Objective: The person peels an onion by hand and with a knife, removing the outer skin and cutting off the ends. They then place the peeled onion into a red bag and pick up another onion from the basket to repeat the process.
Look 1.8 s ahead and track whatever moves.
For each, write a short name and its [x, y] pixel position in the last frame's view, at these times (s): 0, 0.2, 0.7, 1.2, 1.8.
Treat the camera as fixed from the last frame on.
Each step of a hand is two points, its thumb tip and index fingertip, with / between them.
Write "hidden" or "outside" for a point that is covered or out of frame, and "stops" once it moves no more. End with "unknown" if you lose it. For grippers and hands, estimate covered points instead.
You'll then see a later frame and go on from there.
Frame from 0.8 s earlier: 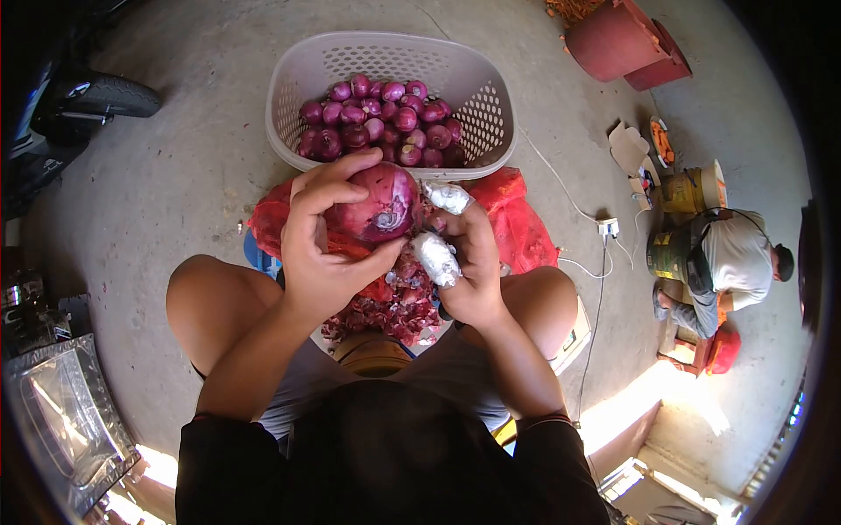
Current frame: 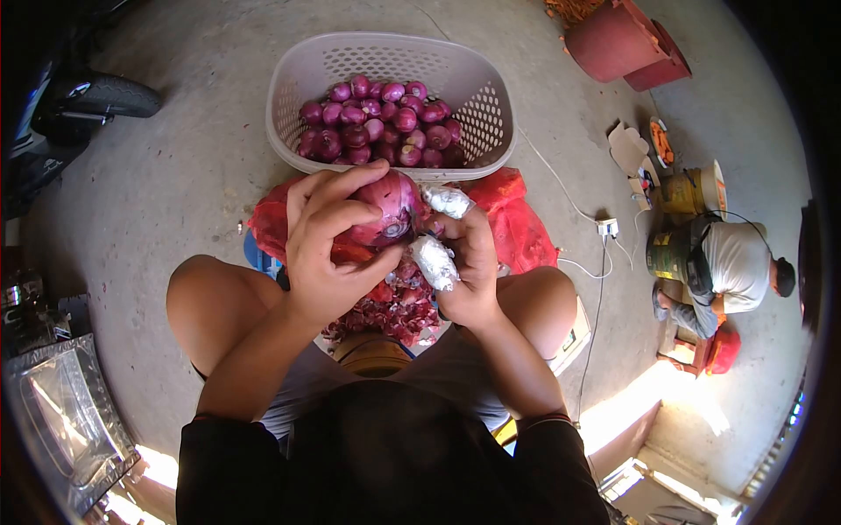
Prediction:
small dark-handled knife: [440, 239] [438, 231] [459, 235] [449, 238] [439, 233]
left hand: [394, 240]/[373, 209] [393, 238]/[373, 209] [399, 238]/[368, 203] [402, 240]/[351, 193] [399, 242]/[355, 202]
right hand: [414, 255]/[430, 199] [419, 246]/[431, 200] [438, 232]/[455, 191] [422, 253]/[450, 198] [416, 250]/[431, 202]

